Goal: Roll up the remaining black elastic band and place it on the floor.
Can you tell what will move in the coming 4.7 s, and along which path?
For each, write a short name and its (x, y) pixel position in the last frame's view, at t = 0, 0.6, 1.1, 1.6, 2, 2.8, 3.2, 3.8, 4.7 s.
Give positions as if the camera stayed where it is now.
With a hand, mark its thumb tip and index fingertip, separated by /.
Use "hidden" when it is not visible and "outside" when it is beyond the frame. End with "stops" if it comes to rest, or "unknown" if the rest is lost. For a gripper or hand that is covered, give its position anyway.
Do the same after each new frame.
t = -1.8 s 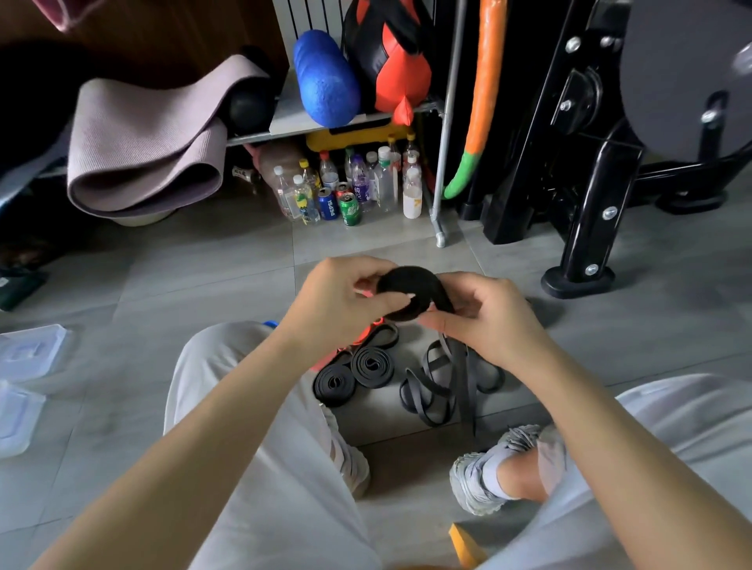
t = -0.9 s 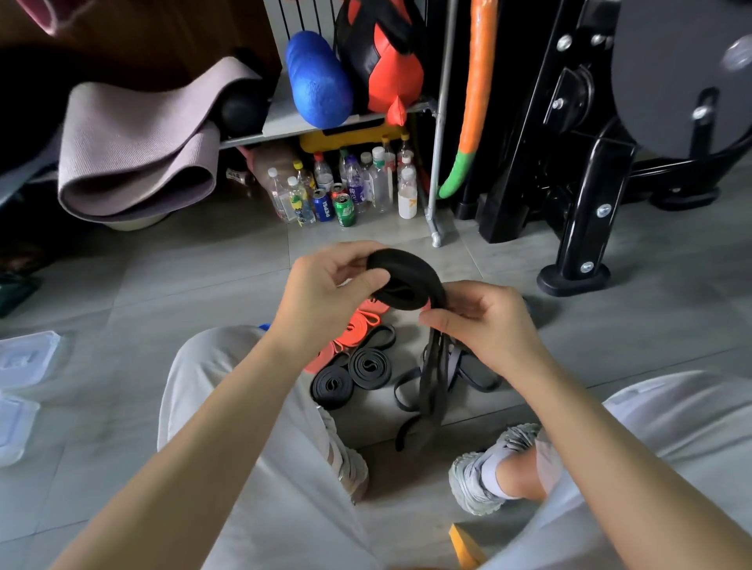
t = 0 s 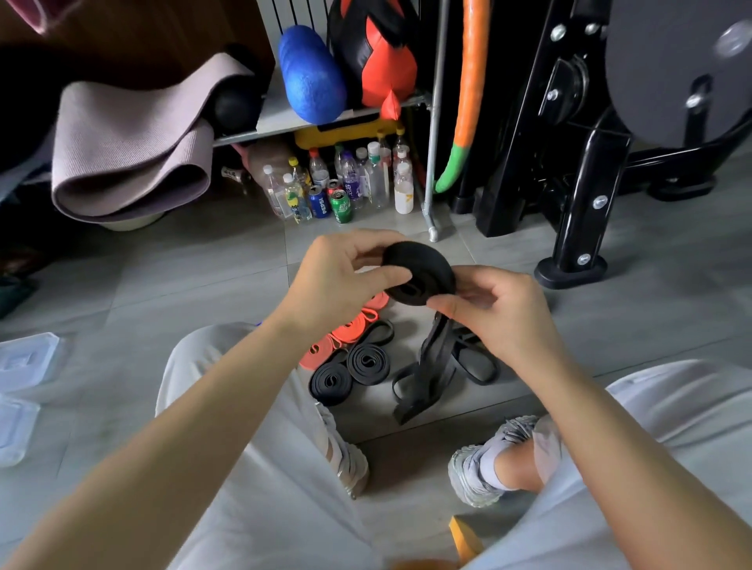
black elastic band: (418, 273) (415, 290) (408, 246) (400, 260) (366, 215) (365, 237) (368, 241) (399, 316) (415, 334)
left hand: (403, 274)/(418, 244) (413, 288)/(424, 265) (388, 253)/(394, 233) (389, 254)/(405, 227) (352, 207)/(351, 174) (357, 231)/(361, 200) (359, 240)/(359, 211) (398, 318)/(407, 300) (400, 340)/(405, 302)
right hand: (425, 300)/(428, 275) (417, 303)/(415, 280) (414, 277)/(420, 251) (411, 307)/(413, 294) (451, 268)/(458, 275) (472, 177)/(468, 184) (454, 263)/(458, 267) (406, 331)/(404, 290) (421, 346)/(414, 322)

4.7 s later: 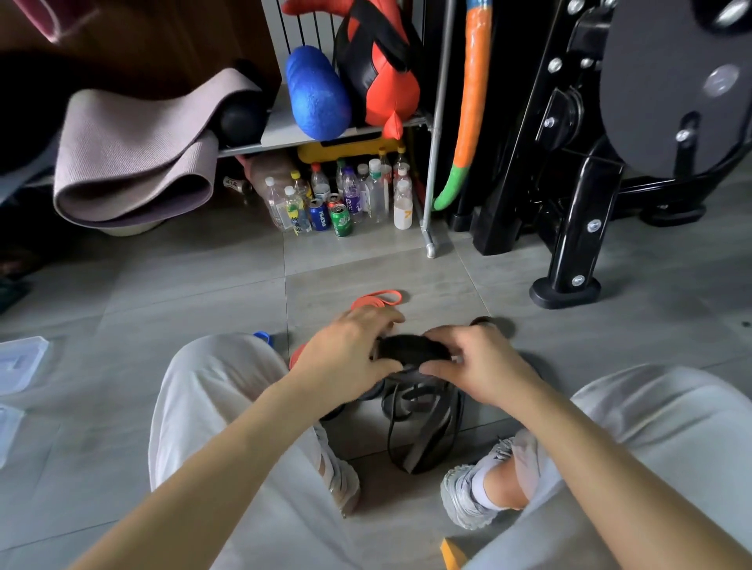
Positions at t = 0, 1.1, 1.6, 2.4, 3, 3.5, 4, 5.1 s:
black elastic band: (412, 351) (392, 326) (387, 325) (394, 331) (391, 312) (391, 350) (380, 301) (384, 297)
left hand: (397, 357)/(403, 319) (378, 340)/(381, 315) (381, 332)/(396, 305) (394, 338)/(397, 283) (378, 321)/(375, 288) (387, 349)/(396, 313) (363, 315)/(358, 283) (364, 307)/(358, 274)
right hand: (418, 363)/(411, 339) (410, 339)/(409, 315) (397, 344)/(390, 311) (397, 349)/(393, 325) (422, 334)/(423, 300) (394, 359)/(386, 330) (414, 332)/(411, 301) (425, 321)/(424, 294)

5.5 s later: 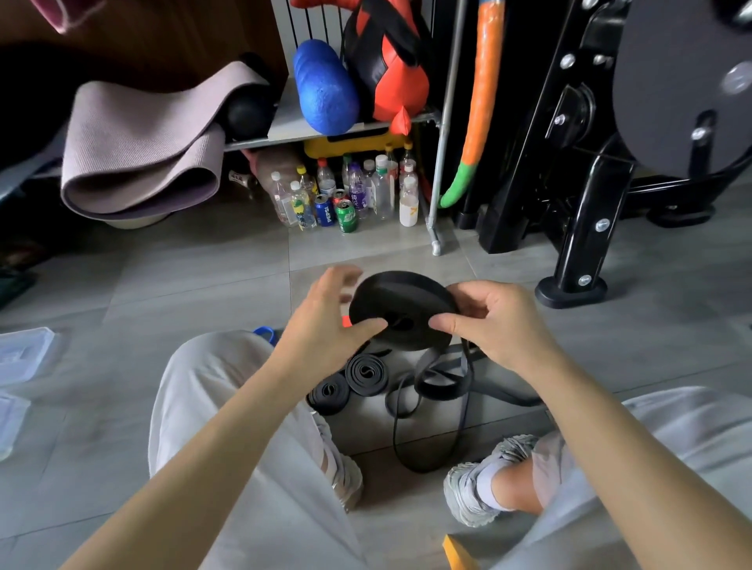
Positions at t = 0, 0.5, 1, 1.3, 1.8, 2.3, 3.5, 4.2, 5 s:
black elastic band: (403, 310) (404, 307) (412, 323) (415, 334) (400, 311) (390, 301) (414, 329) (402, 346) (402, 346)
black elastic band: (449, 402) (449, 402) (449, 402) (449, 402) (449, 402) (449, 402) (449, 402) (449, 402) (430, 269)
left hand: (378, 317)/(365, 275) (382, 296)/(399, 259) (388, 328)/(389, 277) (393, 319)/(424, 283) (371, 306)/(382, 267) (369, 289)/(373, 259) (392, 373)/(393, 367) (390, 376)/(398, 355) (418, 368)/(410, 372)
right hand: (427, 322)/(426, 295) (438, 316)/(432, 285) (434, 325)/(427, 299) (418, 327)/(416, 292) (421, 315)/(426, 265) (399, 302)/(411, 264) (415, 330)/(432, 321) (421, 346)/(431, 338) (453, 324)/(446, 317)

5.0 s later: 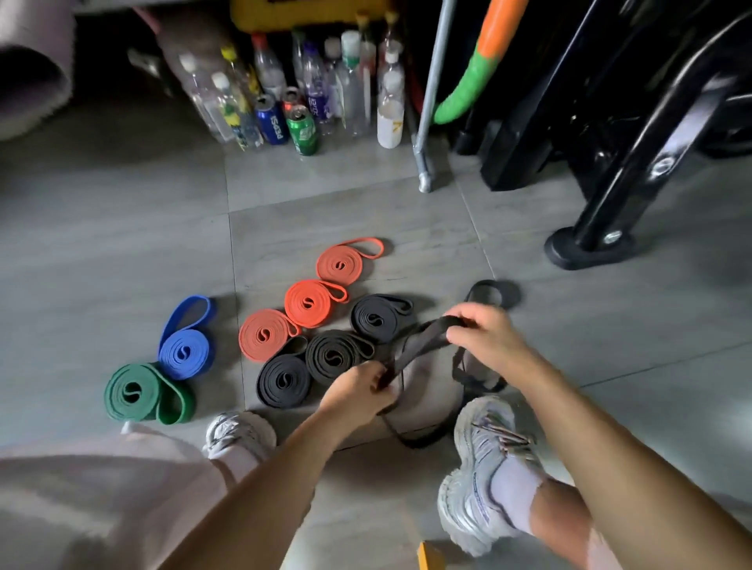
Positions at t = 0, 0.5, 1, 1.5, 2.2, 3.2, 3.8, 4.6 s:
black elastic band: (429, 347) (510, 331) (502, 405) (450, 484) (443, 487) (450, 494) (449, 491) (461, 493)
left hand: (396, 386)/(385, 390) (468, 344)/(488, 318) (511, 489)/(567, 458) outside/(472, 467) outside/(440, 523) outside/(451, 539) outside outside
right hand: (449, 333)/(440, 328) (533, 392)/(534, 355) (469, 495)/(488, 482) (457, 552)/outside outside outside outside outside

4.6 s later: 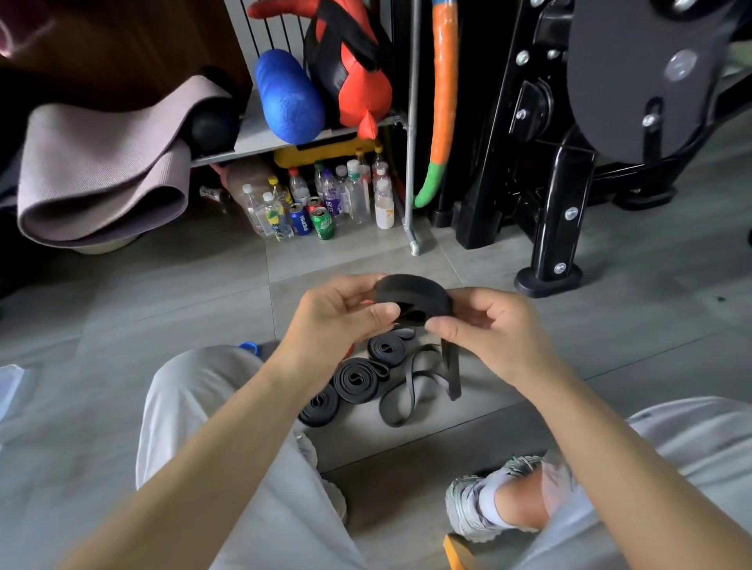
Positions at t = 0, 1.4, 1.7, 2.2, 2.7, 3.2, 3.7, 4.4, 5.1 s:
black elastic band: (412, 300) (415, 318) (412, 294) (416, 327) (404, 271) (387, 240) (372, 186) (376, 235) (365, 209)
left hand: (398, 312)/(403, 279) (409, 324)/(422, 303) (394, 300)/(397, 267) (420, 337)/(429, 303) (391, 275)/(394, 250) (382, 242)/(386, 224) (360, 194)/(365, 180) (366, 241)/(369, 212) (350, 214)/(350, 195)
right hand: (423, 328)/(427, 303) (417, 338)/(409, 309) (428, 337)/(429, 315) (416, 346)/(418, 336) (418, 295)/(421, 270) (389, 249)/(384, 234) (387, 208)/(383, 182) (390, 246)/(384, 223) (385, 231)/(381, 208)

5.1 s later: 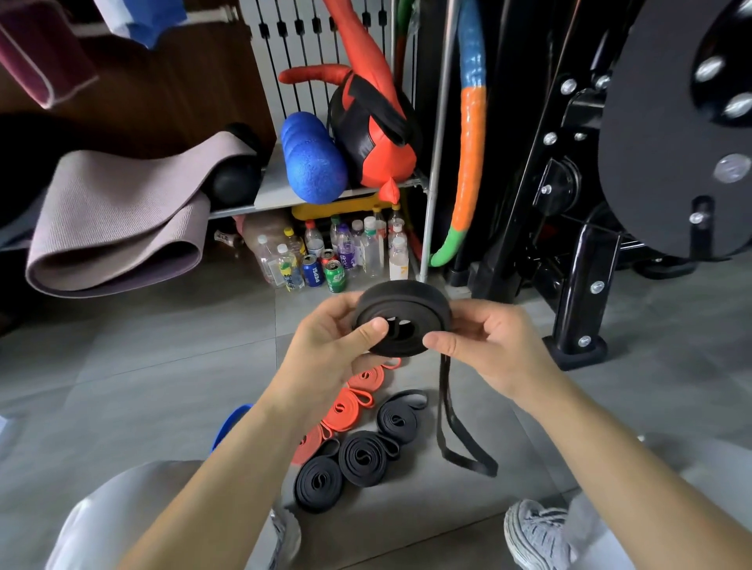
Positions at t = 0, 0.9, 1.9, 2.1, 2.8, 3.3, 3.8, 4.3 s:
black elastic band: (402, 317) (401, 362) (406, 379) (400, 366) (398, 356) (401, 356) (402, 334) (409, 363)
left hand: (385, 326)/(385, 299) (389, 365)/(399, 343) (393, 384)/(405, 353) (388, 372)/(399, 350) (393, 359)/(386, 301) (380, 358)/(389, 333) (379, 347)/(378, 321) (386, 360)/(389, 332)
right hand: (422, 341)/(420, 317) (413, 375)/(407, 349) (410, 389)/(403, 371) (410, 374)/(401, 352) (419, 367)/(410, 344) (417, 369)/(409, 345) (432, 341)/(432, 315) (428, 359)/(420, 340)

